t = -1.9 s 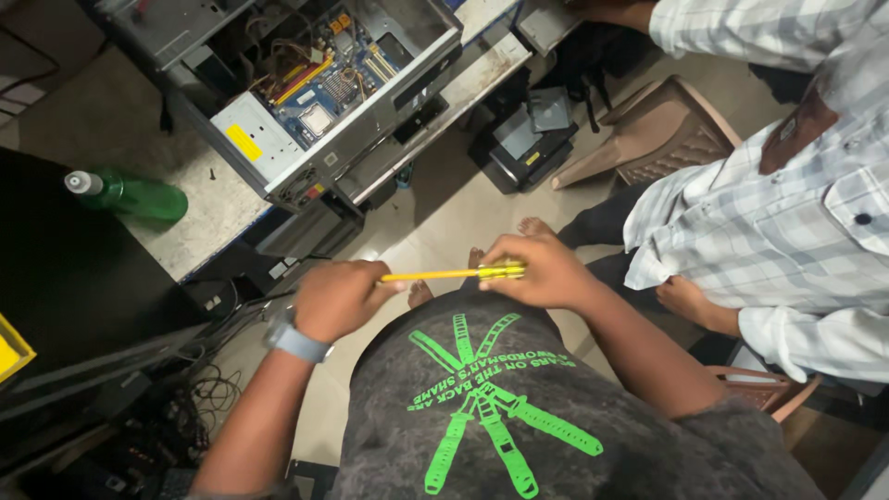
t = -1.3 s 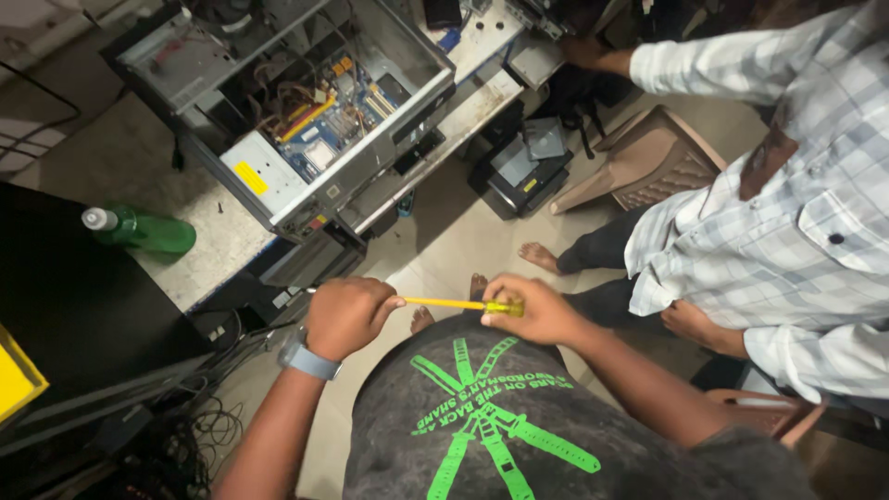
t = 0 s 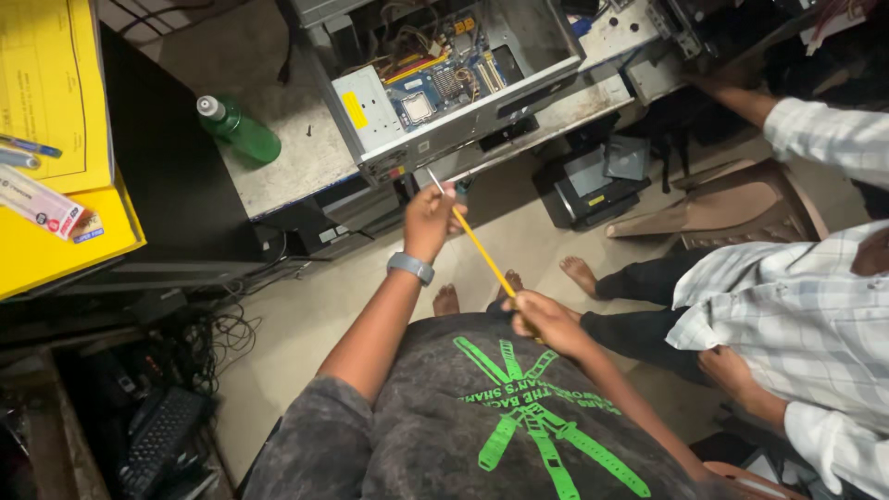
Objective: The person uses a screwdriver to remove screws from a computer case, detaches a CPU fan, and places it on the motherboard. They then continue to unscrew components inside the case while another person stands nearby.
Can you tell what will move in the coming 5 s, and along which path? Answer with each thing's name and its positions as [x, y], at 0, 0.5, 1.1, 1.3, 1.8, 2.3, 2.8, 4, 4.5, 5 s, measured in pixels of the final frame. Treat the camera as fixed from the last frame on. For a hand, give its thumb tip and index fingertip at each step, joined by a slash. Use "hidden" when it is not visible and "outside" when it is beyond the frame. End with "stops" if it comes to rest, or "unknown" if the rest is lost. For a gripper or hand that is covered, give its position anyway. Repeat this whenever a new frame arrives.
long yellow screwdriver: [482, 250] [469, 247] [469, 244] [469, 244] [471, 243] [469, 241] [469, 245] [465, 242] [466, 249] [458, 264]
left hand: [451, 192]/[454, 188] [438, 174]/[445, 171] [438, 170]/[447, 166] [437, 171]/[446, 166] [434, 168]/[447, 167] [443, 166]/[451, 172] [441, 171]/[451, 175] [435, 173]/[451, 170] [436, 178]/[447, 170] [430, 186]/[438, 178]
right hand: [521, 300]/[507, 310] [488, 298]/[480, 302] [490, 296]/[482, 300] [490, 297]/[482, 300] [499, 291]/[483, 302] [500, 291]/[487, 310] [501, 293]/[489, 313] [478, 293]/[483, 312] [504, 306]/[476, 312] [493, 331]/[475, 329]

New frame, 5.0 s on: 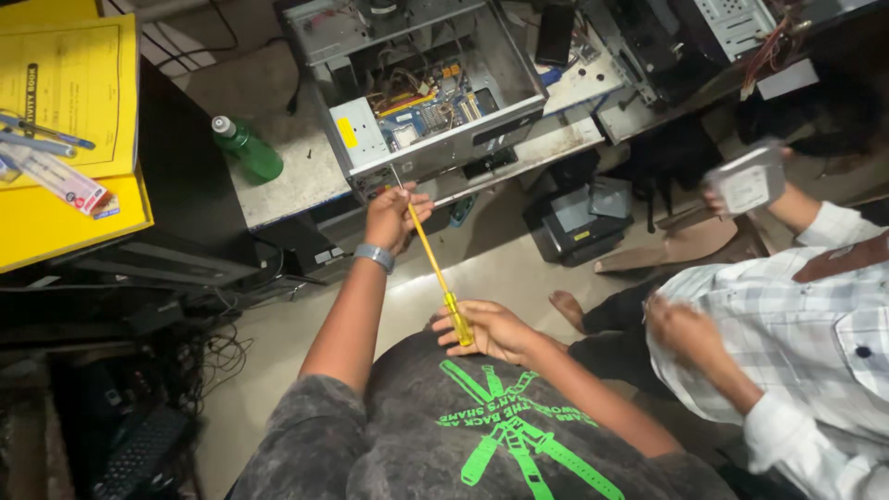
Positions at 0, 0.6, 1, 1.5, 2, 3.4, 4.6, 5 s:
left hand: [406, 192]/[413, 187] [394, 189]/[407, 189] [399, 190]/[408, 194] [404, 189]/[409, 190] [404, 188]/[409, 188] [392, 178]/[396, 181] [405, 185]/[410, 182] [396, 181]/[405, 178]
right hand: [461, 312]/[446, 315] [452, 311]/[437, 310] [446, 322]/[443, 312] [453, 314]/[454, 293] [455, 314]/[449, 314] [448, 320]/[457, 319] [452, 320]/[456, 320] [461, 312]/[448, 314]

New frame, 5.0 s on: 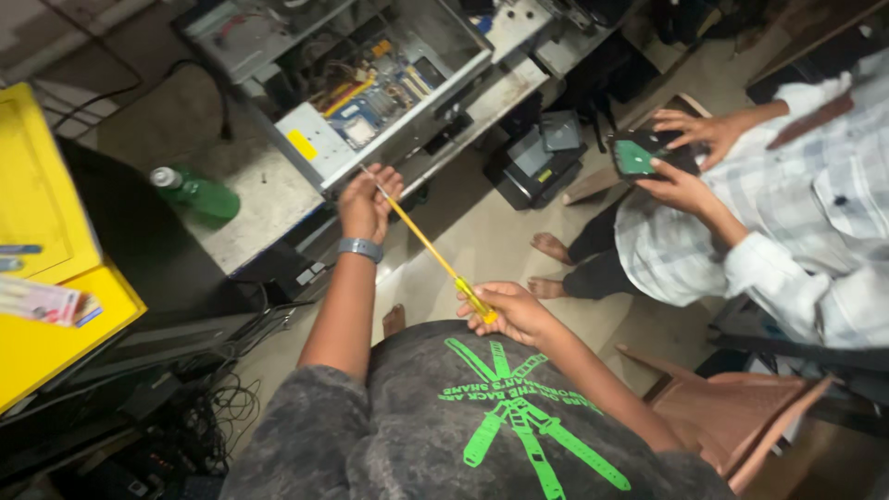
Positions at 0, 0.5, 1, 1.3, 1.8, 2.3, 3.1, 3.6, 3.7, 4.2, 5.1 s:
long yellow screwdriver: [426, 243] [429, 252] [429, 252] [430, 247] [433, 245] [432, 249] [452, 249] [509, 266] [506, 265] [510, 280] [512, 245]
left hand: [368, 175]/[376, 168] [362, 170]/[366, 171] [359, 171]/[367, 169] [360, 171]/[369, 166] [366, 166]/[371, 164] [358, 172]/[366, 172] [385, 169]/[389, 166] [396, 254]/[402, 262] [404, 272]/[408, 279] [344, 281]/[346, 292] [241, 244]/[238, 251]
right hand: [479, 292]/[467, 297] [479, 298]/[470, 296] [468, 312]/[478, 299] [484, 297]/[476, 289] [473, 308]/[479, 285] [488, 289]/[473, 287] [491, 298]/[494, 305] [529, 306]/[533, 323] [529, 303]/[534, 321] [529, 304]/[536, 318] [522, 265]/[525, 279]

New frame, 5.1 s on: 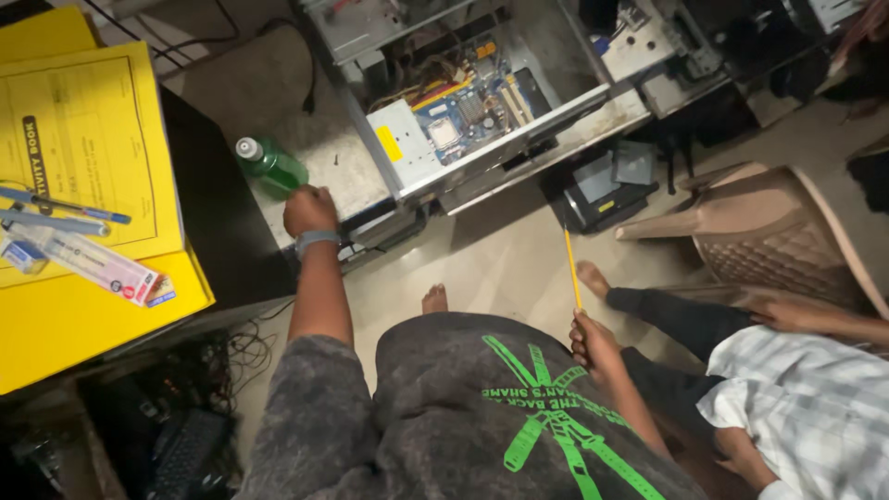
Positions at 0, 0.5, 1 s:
long yellow screwdriver: [575, 285] [530, 288] [463, 311]
left hand: [323, 187]/[317, 192] [394, 243]/[401, 242] [443, 251]/[446, 249]
right hand: [578, 308]/[575, 323] [543, 325]/[541, 346] [487, 352]/[479, 376]

